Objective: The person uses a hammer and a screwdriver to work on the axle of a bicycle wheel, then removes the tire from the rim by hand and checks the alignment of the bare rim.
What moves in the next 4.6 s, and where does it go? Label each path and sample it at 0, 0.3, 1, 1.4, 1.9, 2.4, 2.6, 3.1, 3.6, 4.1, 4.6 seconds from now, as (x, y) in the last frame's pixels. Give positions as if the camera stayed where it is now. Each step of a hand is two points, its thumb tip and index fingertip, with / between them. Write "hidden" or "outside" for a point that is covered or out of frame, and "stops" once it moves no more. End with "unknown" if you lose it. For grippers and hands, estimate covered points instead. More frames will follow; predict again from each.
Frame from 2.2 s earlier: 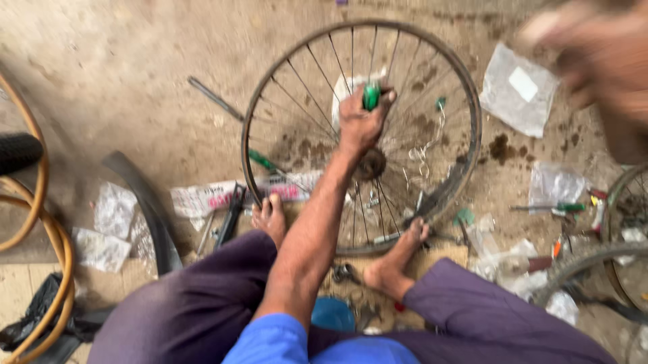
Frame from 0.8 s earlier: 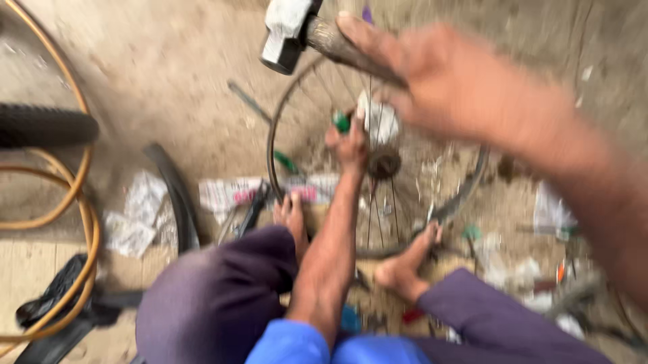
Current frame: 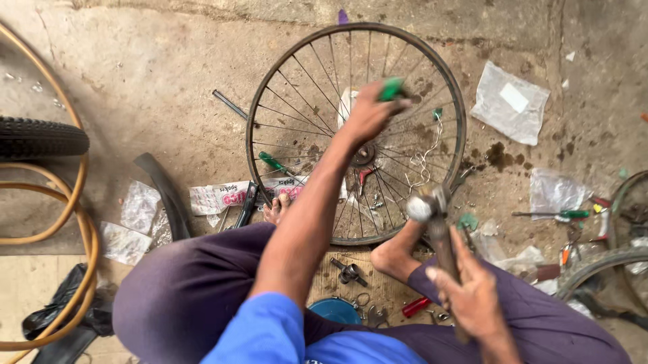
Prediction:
hammer with wooden handle: (441, 248) (467, 265) (449, 260) (519, 233) (475, 206) (461, 188) (522, 175) (461, 134) (491, 94) (510, 179) hidden
green-handled screwdriver: (383, 101) (416, 127) (420, 137) (404, 155) (405, 151) (397, 146) (403, 134) (389, 114) (380, 87) (336, 130) (324, 175)
left hand: (406, 101)/(405, 100) (441, 138)/(445, 134) (443, 148)/(444, 148) (434, 169)/(430, 167) (432, 158)/(432, 157) (428, 150)/(425, 150) (428, 143)/(420, 143) (420, 111)/(420, 109) (399, 83)/(402, 80) (347, 118)/(338, 115) (331, 182)/(318, 160)
right hand: (429, 270)/(456, 229) (448, 283)/(482, 252) (434, 280)/(462, 249) (489, 234)/(538, 235) (455, 221)/(485, 191) (448, 211)/(475, 171) (498, 187)/(538, 163) (454, 163)/(472, 116) (471, 95)/(479, 53) (506, 205)/(499, 153) (513, 245)/(516, 218)

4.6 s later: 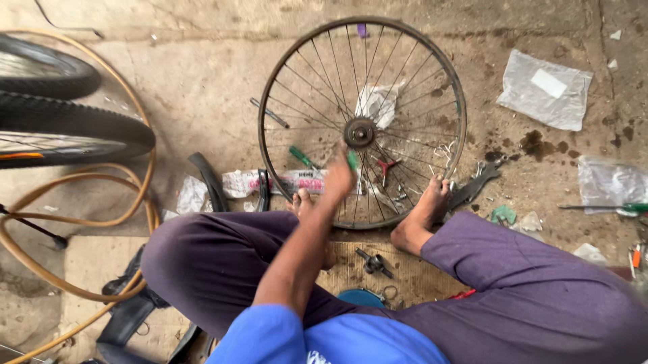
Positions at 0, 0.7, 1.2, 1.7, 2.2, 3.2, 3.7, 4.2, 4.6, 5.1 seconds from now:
green-handled screwdriver: (348, 162) (359, 238) stops
left hand: (350, 164)/(338, 145) (340, 146)/(330, 136) (356, 141)/(344, 137) (368, 142)/(341, 132) (364, 146)/(340, 131) (354, 146)/(342, 147) (338, 134)/(337, 128) (345, 145)/(341, 146) (353, 132)/(335, 123) (361, 134)/(331, 121)
right hand: (547, 212)/(552, 185) (576, 169)/(581, 144) (370, 134)/(393, 122) (368, 120)/(378, 133) (367, 116)/(371, 126) (367, 120)/(380, 116) (364, 122)/(375, 120) (364, 125)/(375, 122) (363, 118)/(373, 128) (362, 114)/(370, 122)

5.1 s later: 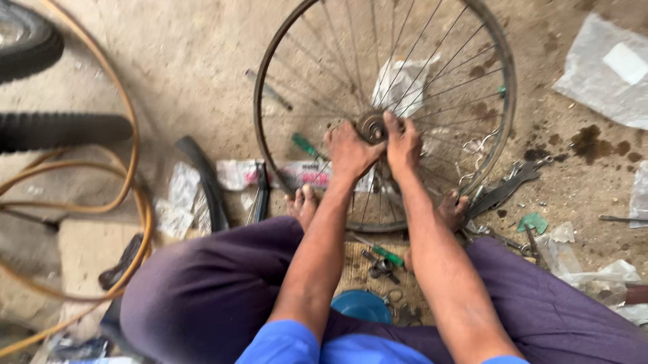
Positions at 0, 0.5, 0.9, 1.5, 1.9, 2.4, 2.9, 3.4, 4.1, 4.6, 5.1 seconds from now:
left hand: (386, 139)/(350, 121) (378, 146)/(356, 119) (383, 148)/(356, 124) (375, 137)/(363, 126) (371, 134)/(361, 121) (371, 137)/(363, 127) (363, 139)/(358, 127) (360, 137)/(360, 124) (360, 131)/(358, 117) (361, 135)/(360, 123) (360, 130)/(360, 119)
right hand: (388, 115)/(397, 120) (395, 123)/(404, 115) (393, 123)/(401, 115) (405, 110)/(397, 112) (399, 119)/(406, 111) (395, 114)/(396, 116) (401, 114)/(393, 110) (394, 133)/(403, 118) (400, 126)/(404, 114) (391, 122)/(401, 115) (401, 113)/(397, 113)

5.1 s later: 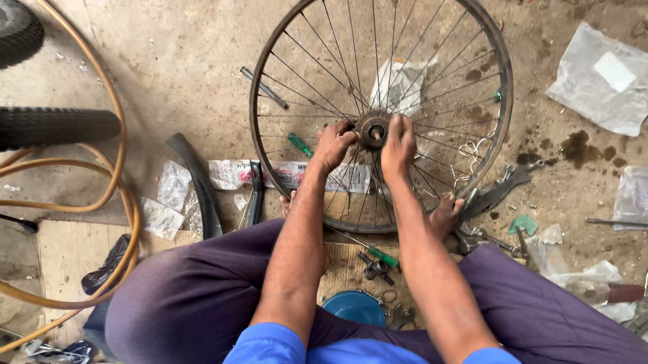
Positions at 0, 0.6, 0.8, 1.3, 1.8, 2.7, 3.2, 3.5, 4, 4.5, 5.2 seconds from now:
rusty freewheel sprocket: (375, 130) (373, 135) (373, 139) (371, 138) (372, 137) (373, 132) (372, 128) (368, 134) (375, 130) (370, 131) (361, 144)
left hand: (356, 135)/(355, 123) (358, 139)/(358, 128) (362, 139)/(357, 129) (362, 139)/(358, 131) (361, 141)/(354, 126) (364, 142)/(357, 125) (362, 147)/(353, 130) (365, 146)/(355, 128) (366, 143)/(353, 132) (369, 149)/(355, 128) (353, 142)/(346, 141)
right hand: (397, 119)/(392, 118) (387, 124)/(398, 124) (384, 144)/(398, 132) (386, 121)/(392, 126) (381, 139)/(400, 125) (392, 123)/(404, 116) (385, 117)/(392, 118) (383, 125)/(399, 121) (393, 118)/(402, 113) (386, 121)/(394, 123) (607, 209)/(624, 172)

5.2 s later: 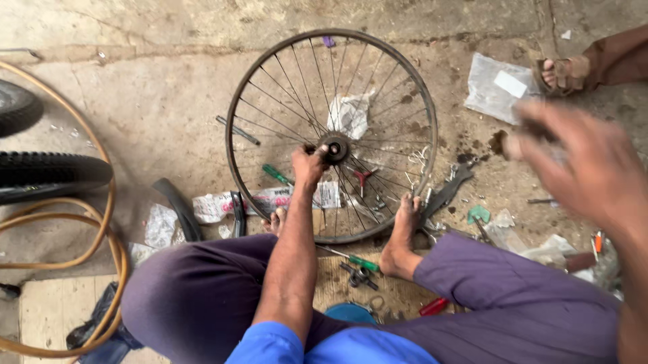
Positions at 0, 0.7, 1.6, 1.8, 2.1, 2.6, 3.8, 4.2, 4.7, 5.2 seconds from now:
rusty freewheel sprocket: (333, 149) (329, 143) (316, 160) (316, 155) (320, 145) (332, 134) (553, 151) outside hidden hidden
left hand: (325, 147)/(320, 148) (311, 140)/(308, 141) (319, 170)/(318, 177) (305, 151)/(302, 152) (327, 167)/(320, 165) (327, 135)/(325, 137) (518, 170)/(524, 154) (323, 127)/(314, 111) (275, 128)/(275, 112) (314, 159)/(315, 153)
right hand: (514, 149)/(521, 122) (546, 231)/(546, 194) (536, 247)/(540, 203) (527, 248)/(530, 201) (542, 236)/(545, 191) (546, 223)/(550, 185) (556, 195)/(574, 162) outside outside outside

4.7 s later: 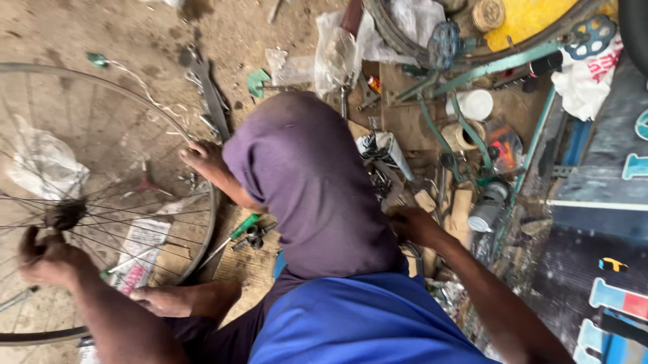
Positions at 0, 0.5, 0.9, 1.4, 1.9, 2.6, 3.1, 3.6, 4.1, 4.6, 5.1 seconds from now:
bare spoked bicycle wheel: (63, 204) (63, 204) (63, 204) (63, 204) (63, 204) (63, 204) (63, 204) (63, 204) (81, 190) outside outside
left hand: (47, 232)/(27, 223) (120, 212)/(114, 208) (87, 193)/(90, 186) (96, 194)/(108, 190) outside (52, 206)/(49, 196) (100, 199)/(98, 202) outside (16, 261)/(15, 268) outside outside
right hand: (392, 223)/(393, 220) (453, 279)/(434, 262) (395, 244)/(395, 236) (286, 153)/(287, 142) (285, 139)/(291, 129) (289, 125)/(291, 110) (302, 113)/(304, 102) (299, 111)/(302, 99) (287, 116)/(290, 102) (271, 155)/(269, 131) (153, 165)/(157, 150)

